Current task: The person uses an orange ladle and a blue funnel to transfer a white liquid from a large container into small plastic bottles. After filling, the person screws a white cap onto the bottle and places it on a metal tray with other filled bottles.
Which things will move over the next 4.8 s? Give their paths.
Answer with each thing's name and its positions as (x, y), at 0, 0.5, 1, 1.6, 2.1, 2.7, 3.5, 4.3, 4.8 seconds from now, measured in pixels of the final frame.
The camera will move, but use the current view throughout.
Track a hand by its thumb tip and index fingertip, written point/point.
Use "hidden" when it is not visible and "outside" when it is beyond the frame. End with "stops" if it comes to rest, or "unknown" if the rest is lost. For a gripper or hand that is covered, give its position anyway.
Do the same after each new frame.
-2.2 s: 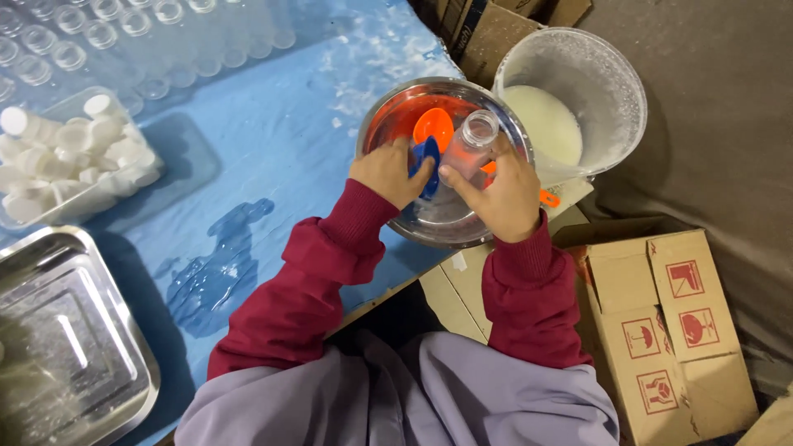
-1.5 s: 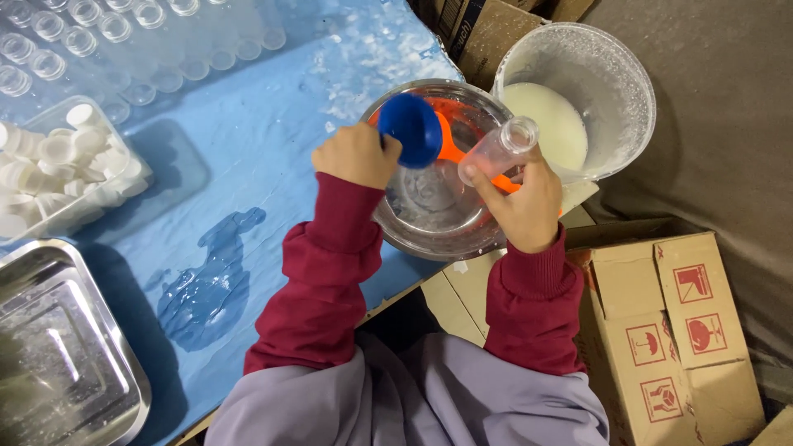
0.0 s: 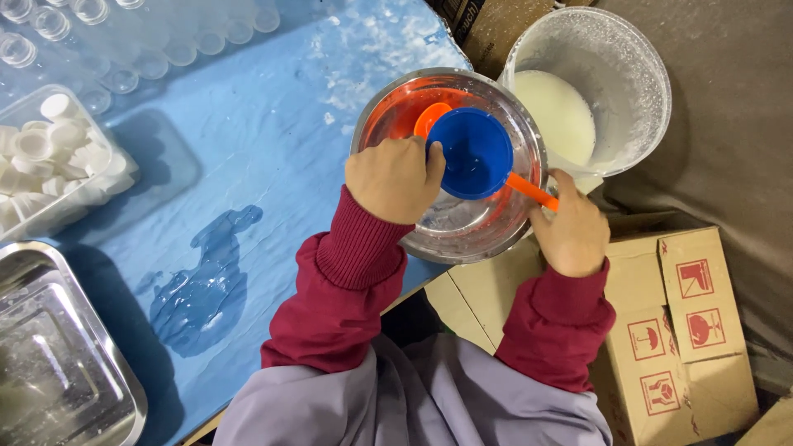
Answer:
orange ladle: (512, 181) (514, 173) (521, 158) (576, 104) (557, 126) stops
right hand: (532, 206)/(550, 176) (556, 179)/(542, 168) (551, 209)/(545, 188) (585, 116)/(585, 107) (544, 133)/(543, 139) (533, 124)/(527, 131) (547, 136)/(550, 140) (561, 134)/(565, 140) (550, 135)/(549, 140)

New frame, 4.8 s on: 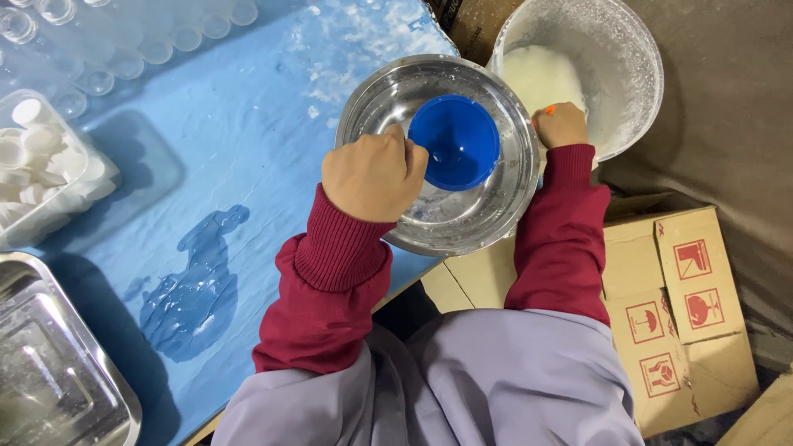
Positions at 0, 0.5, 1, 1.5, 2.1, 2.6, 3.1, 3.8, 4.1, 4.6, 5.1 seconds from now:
orange ladle: (550, 111) (554, 81) (549, 104) (570, 89) (585, 98) (594, 135) (565, 171) (533, 192) (531, 198) (618, 100) (540, 113)
left hand: (406, 146)/(393, 166) (411, 143)/(392, 168) (405, 143)/(391, 161) (405, 142)/(395, 162) (408, 142)/(391, 164) (411, 140)/(394, 158) (407, 137)/(392, 156) (407, 138)/(391, 160) (410, 139)/(394, 158) (416, 139)/(404, 144) (418, 140)/(405, 160)
right hand: (541, 120)/(541, 125) (560, 93)/(566, 82) (563, 114)/(564, 107) (618, 108)/(607, 100) (645, 146)/(628, 131) (731, 221)/(697, 204) (689, 267)/(665, 238) (636, 298)/(616, 268) (632, 298)/(614, 273) (694, 216)/(686, 189) (550, 104)/(545, 109)

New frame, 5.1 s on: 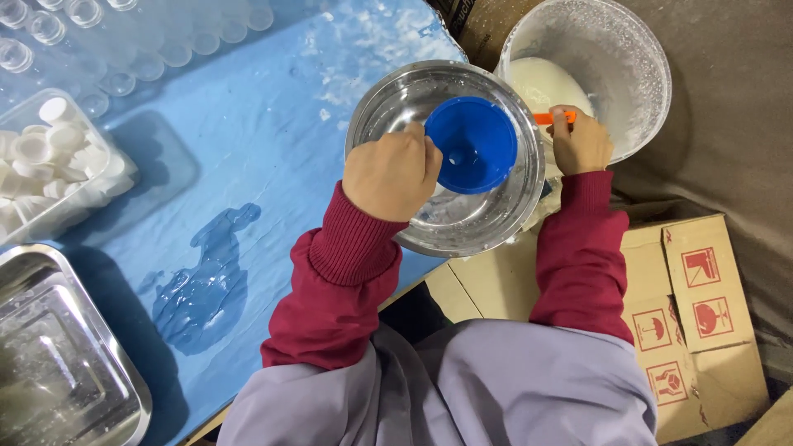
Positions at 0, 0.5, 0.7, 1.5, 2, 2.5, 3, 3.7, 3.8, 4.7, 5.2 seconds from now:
orange ladle: (546, 119) (551, 120) (547, 113) (593, 99) (648, 96) (579, 160) (558, 166) (537, 191) (540, 183) (544, 125) (558, 107)
right hand: (556, 110)/(551, 115) (566, 112)/(555, 114) (581, 106)/(569, 107) (668, 135)/(644, 124) (754, 163)/(729, 143) (728, 230)/(697, 220) (664, 281)/(645, 249) (623, 291)/(607, 265) (635, 301)/(619, 270) (563, 117)/(555, 123) (608, 120)/(593, 115)

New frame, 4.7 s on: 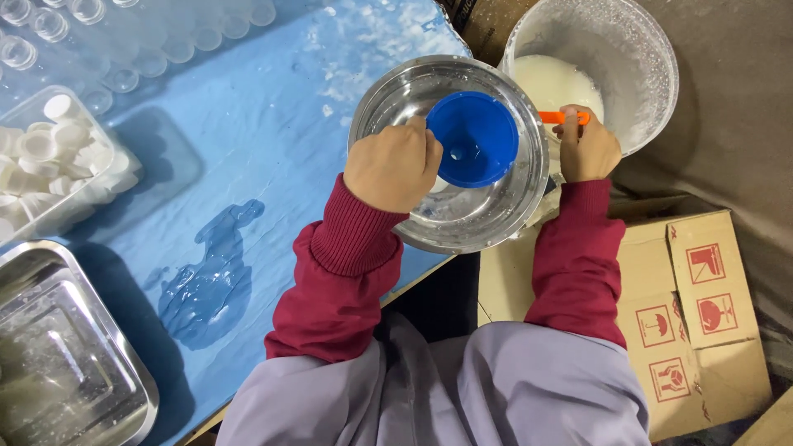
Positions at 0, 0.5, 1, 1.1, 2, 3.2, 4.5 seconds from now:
orange ladle: (551, 118) (566, 99) (609, 97) (597, 110) (612, 157) (569, 185) (560, 118)
right hand: (570, 110)/(563, 116) (617, 113)/(602, 108) (692, 143)/(663, 129) (673, 153)/(651, 139) (767, 258)/(734, 235) (685, 340)/(663, 293) (593, 118)/(577, 115)

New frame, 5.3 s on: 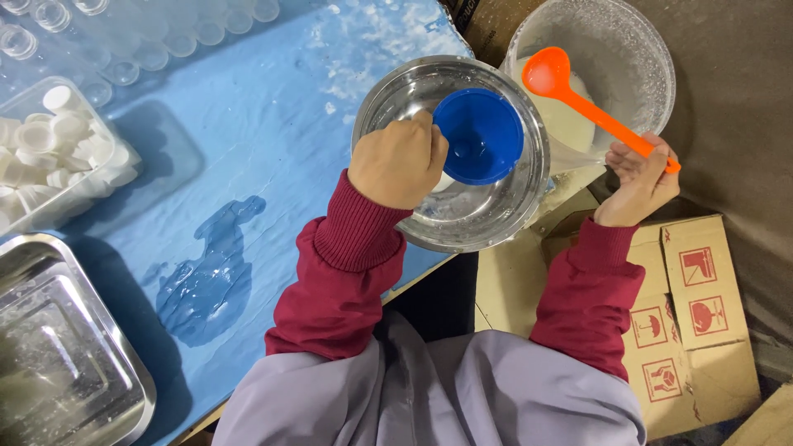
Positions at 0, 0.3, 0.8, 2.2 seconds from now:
orange ladle: (591, 111) (613, 100) (622, 132) (549, 177)
right hand: (666, 148)/(642, 138) (697, 155)/(672, 137) (770, 219)/(720, 206) (652, 293)/(634, 263)

